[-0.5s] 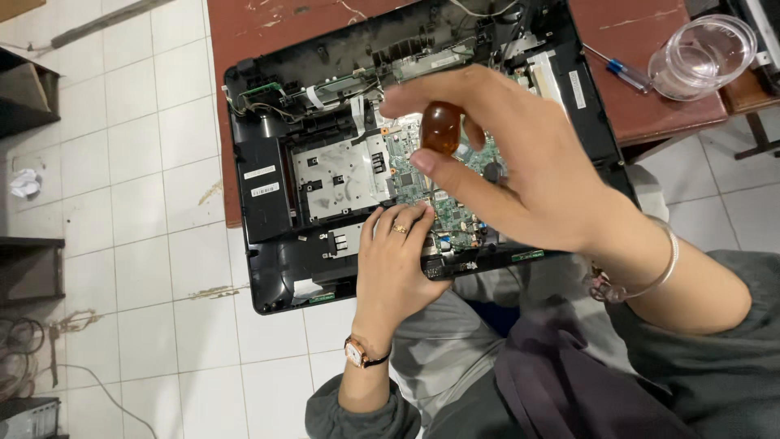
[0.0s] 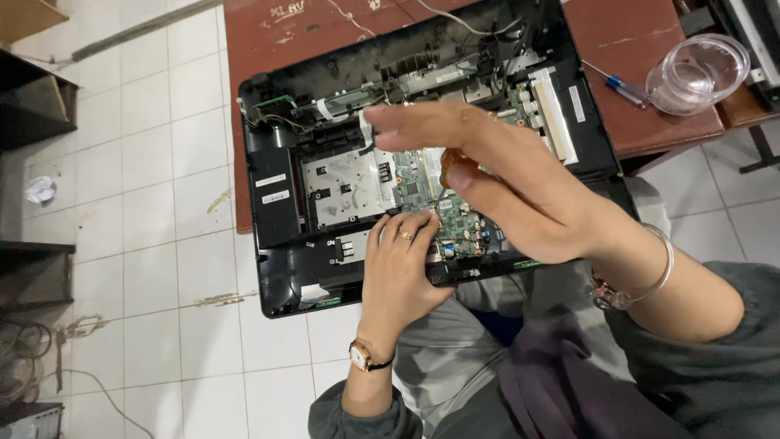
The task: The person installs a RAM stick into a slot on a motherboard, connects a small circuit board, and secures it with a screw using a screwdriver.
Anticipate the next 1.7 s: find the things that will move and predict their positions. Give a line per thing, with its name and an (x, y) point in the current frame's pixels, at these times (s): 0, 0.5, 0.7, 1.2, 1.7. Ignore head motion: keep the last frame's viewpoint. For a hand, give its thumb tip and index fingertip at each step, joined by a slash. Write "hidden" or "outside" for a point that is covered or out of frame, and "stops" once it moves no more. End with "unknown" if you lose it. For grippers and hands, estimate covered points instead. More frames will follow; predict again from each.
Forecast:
amber-handled screwdriver: (455, 171) (479, 142) (427, 139) (406, 116) hidden
left hand: (453, 284)/(438, 221) (443, 257)/(385, 171) (412, 181)/(325, 67) (410, 134)/(393, 70) (411, 188)/(404, 156)
right hand: (452, 163)/(392, 146) (435, 137)/(414, 140) (442, 146)/(375, 91) (425, 146)/(395, 97) (409, 146)/(385, 131)

